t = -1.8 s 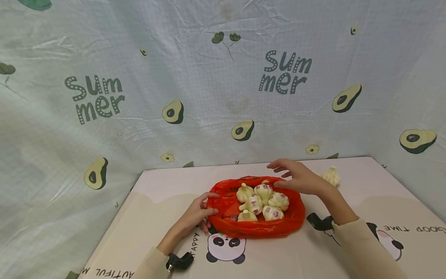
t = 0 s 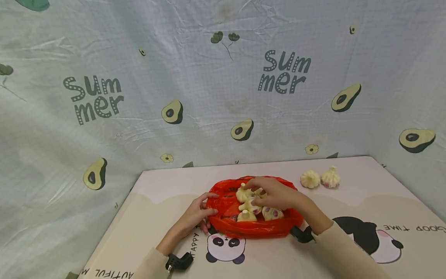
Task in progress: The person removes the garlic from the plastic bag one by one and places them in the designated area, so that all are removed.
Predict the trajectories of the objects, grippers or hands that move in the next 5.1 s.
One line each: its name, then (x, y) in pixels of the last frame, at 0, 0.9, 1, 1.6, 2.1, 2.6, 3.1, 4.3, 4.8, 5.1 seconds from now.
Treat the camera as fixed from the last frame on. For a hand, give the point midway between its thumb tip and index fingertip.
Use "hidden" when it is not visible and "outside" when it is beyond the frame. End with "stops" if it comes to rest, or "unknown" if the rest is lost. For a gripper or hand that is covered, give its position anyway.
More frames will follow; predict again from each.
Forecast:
white garlic bulb with purple streaks: (253, 205) (253, 205) (253, 205) (253, 205) (252, 205) (251, 206) (249, 204) (252, 192) (256, 188) (261, 185)
right hand: (245, 197) (243, 202) (243, 202) (242, 206) (241, 209) (241, 212) (239, 211) (242, 197) (247, 191) (251, 187)

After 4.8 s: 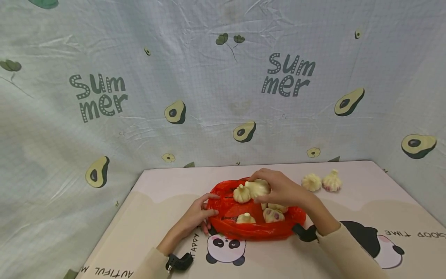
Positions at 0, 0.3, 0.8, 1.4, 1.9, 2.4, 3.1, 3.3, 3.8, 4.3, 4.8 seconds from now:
white garlic bulb with purple streaks: (258, 190) (263, 187) (273, 179) (284, 172) (296, 167) (305, 164) (314, 160) (316, 159) (320, 158) (326, 157) (336, 159)
right hand: (248, 192) (253, 189) (262, 182) (274, 174) (285, 167) (294, 164) (303, 160) (306, 159) (311, 157) (317, 156) (327, 156)

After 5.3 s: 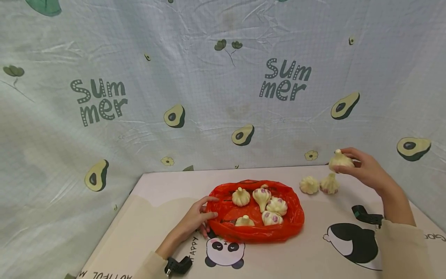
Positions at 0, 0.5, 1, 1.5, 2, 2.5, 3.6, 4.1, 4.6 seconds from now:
white garlic bulb with purple streaks: (341, 163) (352, 166) (353, 171) (350, 181) (350, 183) (353, 183) hidden (353, 186) (353, 191)
right hand: (332, 160) (343, 162) (346, 167) (345, 175) (345, 178) (350, 178) unknown

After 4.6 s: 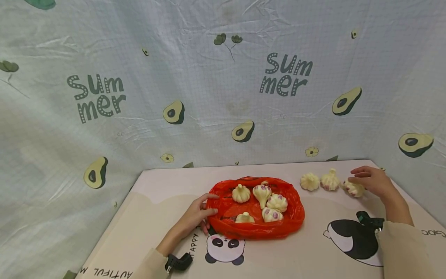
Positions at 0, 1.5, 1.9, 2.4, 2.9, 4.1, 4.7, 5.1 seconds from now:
right hand: (348, 175) (349, 175) (353, 167) (342, 155) (331, 147) (275, 163) (254, 179) (245, 197)

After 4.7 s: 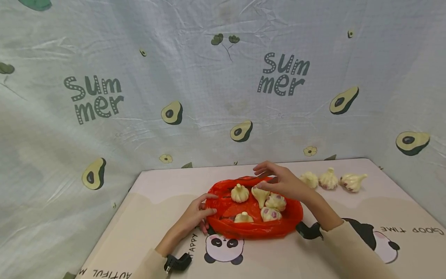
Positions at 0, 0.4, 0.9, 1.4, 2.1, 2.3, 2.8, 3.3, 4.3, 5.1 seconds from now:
white garlic bulb: (243, 219) (243, 219) (243, 219) (243, 219) (243, 220) (243, 219) (242, 219) (242, 219) (243, 211) (250, 200)
right hand: (253, 179) (243, 196) (240, 210) (239, 216) (239, 220) (239, 221) (238, 218) (238, 220) (239, 211) (246, 201)

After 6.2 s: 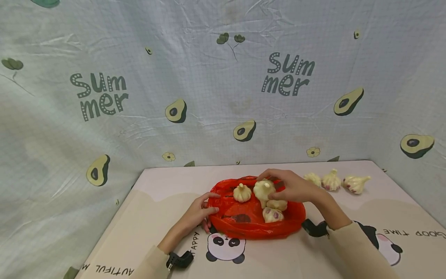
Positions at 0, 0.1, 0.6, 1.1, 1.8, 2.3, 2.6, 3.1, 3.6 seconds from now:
white garlic bulb: (264, 190) (266, 189) (277, 180) (294, 169) (305, 162) (332, 155) (348, 154) (369, 157) (379, 168)
right hand: (260, 190) (261, 189) (273, 180) (289, 170) (301, 162) (329, 155) (344, 152) (364, 153) (376, 164)

